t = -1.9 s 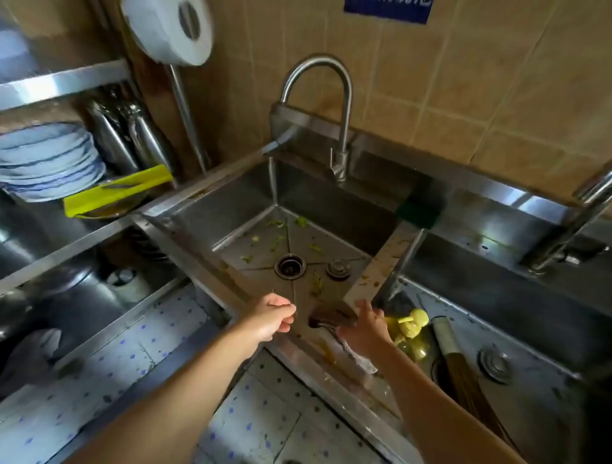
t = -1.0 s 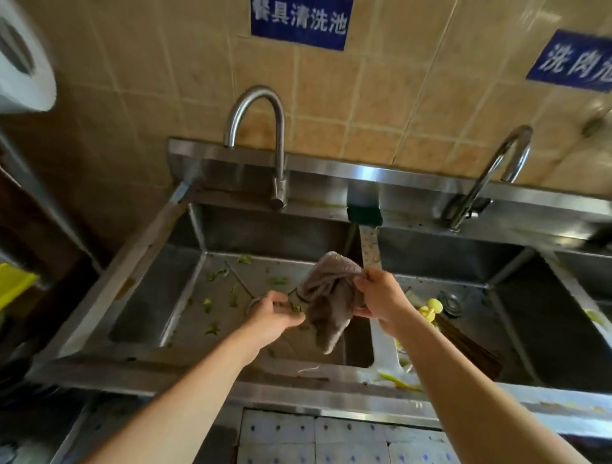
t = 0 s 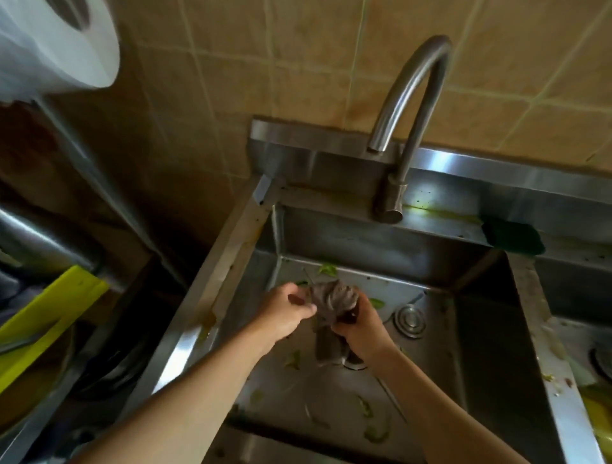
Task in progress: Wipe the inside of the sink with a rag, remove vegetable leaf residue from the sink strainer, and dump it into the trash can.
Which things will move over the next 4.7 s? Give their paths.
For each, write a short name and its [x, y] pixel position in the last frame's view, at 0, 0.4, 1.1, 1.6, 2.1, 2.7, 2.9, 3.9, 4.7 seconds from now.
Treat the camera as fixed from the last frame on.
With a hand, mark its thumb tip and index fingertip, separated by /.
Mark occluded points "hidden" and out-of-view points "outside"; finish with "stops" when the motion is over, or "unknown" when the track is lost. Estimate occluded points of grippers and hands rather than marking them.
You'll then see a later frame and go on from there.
gray-brown rag: [332, 311] [315, 267] [289, 271] [313, 329] [318, 271] [341, 296] [367, 272] [287, 263] [326, 342]
left hand: [317, 307]/[311, 295] [268, 261]/[266, 227] [265, 255]/[262, 217] [271, 259]/[261, 215] [277, 252]/[266, 211] [272, 274]/[256, 230] [274, 270]/[258, 227] [258, 279]/[246, 240] [259, 293]/[244, 250]
right hand: [333, 325]/[337, 298] [322, 273]/[326, 256] [284, 278]/[281, 265] [314, 324]/[306, 317] [325, 275]/[321, 257] [354, 300]/[349, 283] [376, 279]/[377, 262] [298, 276]/[295, 251] [339, 345]/[329, 337]

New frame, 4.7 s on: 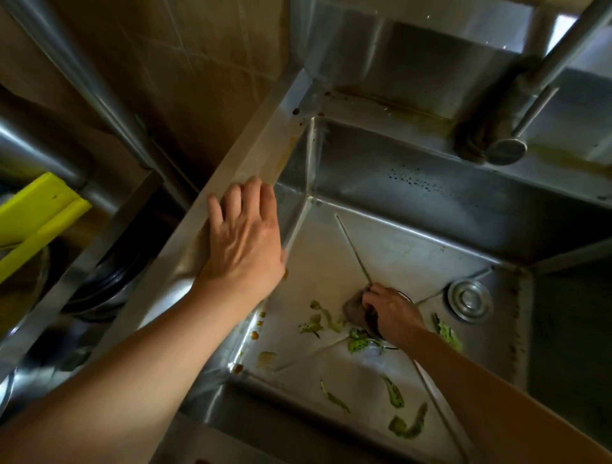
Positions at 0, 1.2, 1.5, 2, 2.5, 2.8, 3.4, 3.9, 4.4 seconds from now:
gray-brown rag: [359, 311] [277, 322] [276, 327] [307, 339] [280, 349] [343, 318] [347, 338] [409, 434] [381, 355]
left hand: [282, 244]/[265, 178] [242, 297]/[231, 232] [236, 298]/[227, 235] [238, 321]/[227, 246] [229, 321]/[220, 261] [229, 328]/[221, 262] [238, 338]/[223, 261] [342, 355]/[359, 306] [327, 352]/[342, 324]
right hand: [375, 317]/[362, 306] [285, 332]/[273, 311] [283, 335]/[273, 316] [324, 342]/[311, 319] [286, 360]/[274, 339] [357, 323]/[349, 304] [359, 348]/[348, 326] [417, 452]/[394, 428] [397, 364]/[385, 344]

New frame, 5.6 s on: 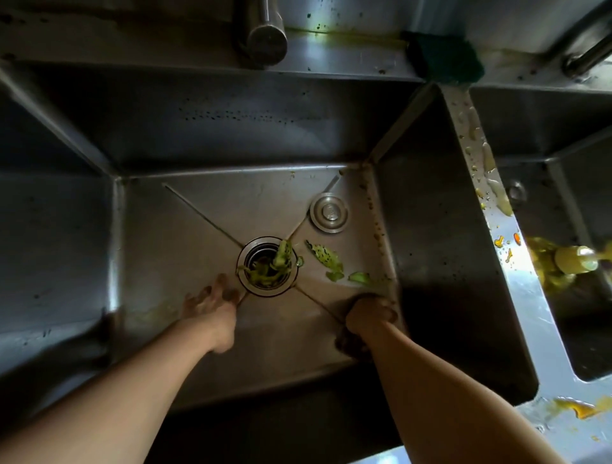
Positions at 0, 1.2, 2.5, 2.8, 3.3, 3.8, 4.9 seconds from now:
gray-brown rag: [356, 335] [289, 258] [361, 238] [362, 235] [347, 234] [343, 189] [284, 179]
round metal drain stopper: [329, 212] [329, 212] [329, 212] [335, 223] [299, 243] [259, 191] [228, 193]
left hand: [218, 328]/[242, 289] [226, 292]/[235, 250] [319, 227]/[335, 187] [329, 240]/[343, 199] [308, 273]/[301, 217] [274, 211]/[251, 155] [222, 261]/[222, 224]
right hand: [351, 314]/[378, 299] [290, 263]/[294, 246] [375, 236]/[380, 216] [374, 235]/[382, 211] [359, 227]/[365, 210] [349, 188]/[356, 166] [294, 187]/[289, 159]

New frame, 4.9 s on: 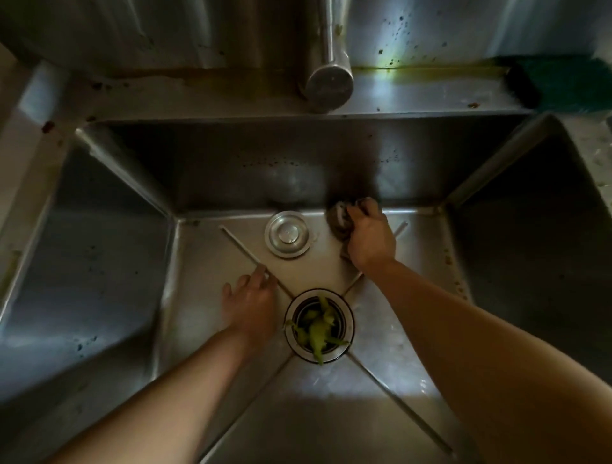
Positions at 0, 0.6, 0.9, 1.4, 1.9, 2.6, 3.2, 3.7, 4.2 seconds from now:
gray-brown rag: [342, 224] [371, 300] [388, 292] [403, 301] stops
green vegetable leaf scraps: [318, 328] [318, 328] [318, 328] [318, 328] [318, 328] [318, 329] [319, 327] [319, 328] [324, 315]
left hand: [268, 314]/[272, 271] [259, 323]/[270, 277] [253, 340]/[271, 293] [245, 359]/[268, 314] [248, 367]/[266, 327] [282, 329]/[300, 307] [305, 317]/[304, 318] [303, 318]/[305, 312] [304, 313]/[304, 295]
right hand: [353, 234]/[349, 203] [387, 305]/[376, 280] [382, 317]/[389, 273] [349, 345]/[334, 321] [336, 338]/[332, 328] [349, 361]/[342, 346] [346, 366]/[340, 350] [349, 359]/[340, 341] [379, 338]/[363, 297]

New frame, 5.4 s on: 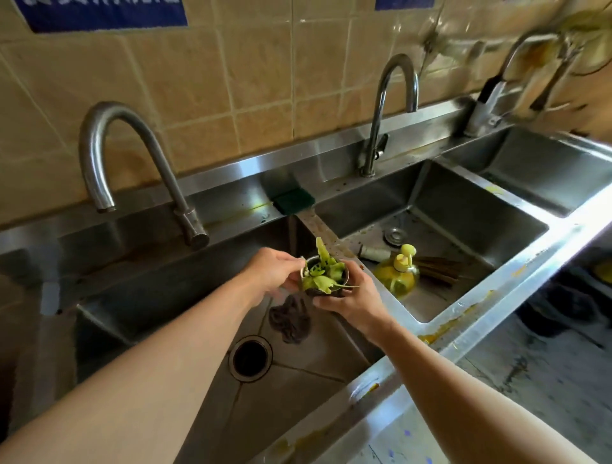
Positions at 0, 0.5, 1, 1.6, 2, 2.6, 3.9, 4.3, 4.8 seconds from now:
metal sink strainer basket: [324, 278] [464, 257] outside outside outside outside [574, 307] [571, 310] [574, 298]
green vegetable leaf scraps: [324, 272] [464, 250] outside outside outside outside [563, 302] [560, 304] hidden
left hand: [304, 261]/[307, 267] [422, 249]/[420, 252] [570, 242]/[573, 246] outside outside outside [549, 297]/[541, 295] [544, 299]/[541, 296] [553, 299]/[540, 292]
right hand: [309, 304]/[324, 268] [454, 280]/[461, 250] outside outside outside outside [572, 308]/[577, 300] [567, 313]/[565, 302] [574, 304]/[581, 294]

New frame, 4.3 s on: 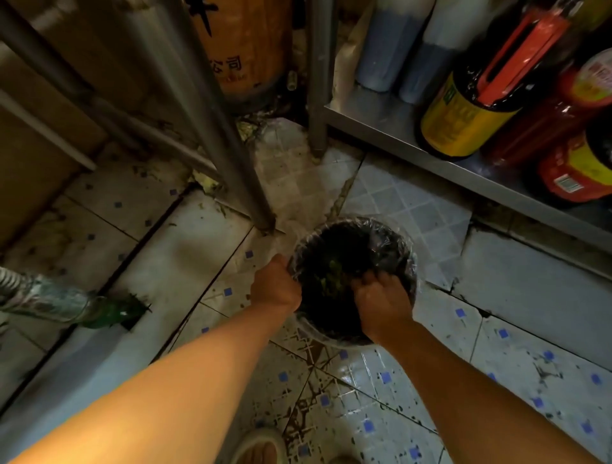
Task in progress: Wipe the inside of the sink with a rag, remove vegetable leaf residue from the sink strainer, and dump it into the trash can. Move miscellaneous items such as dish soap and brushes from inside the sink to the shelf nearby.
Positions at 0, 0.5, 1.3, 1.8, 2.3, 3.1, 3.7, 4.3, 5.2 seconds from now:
metal sink strainer basket: [358, 284] [353, 260] outside hidden hidden hidden hidden hidden hidden
left hand: [291, 281]/[289, 274] [308, 279]/[284, 261] [375, 183]/[370, 215] unknown
right hand: [345, 306]/[344, 267] [349, 285]/[368, 241] outside unknown

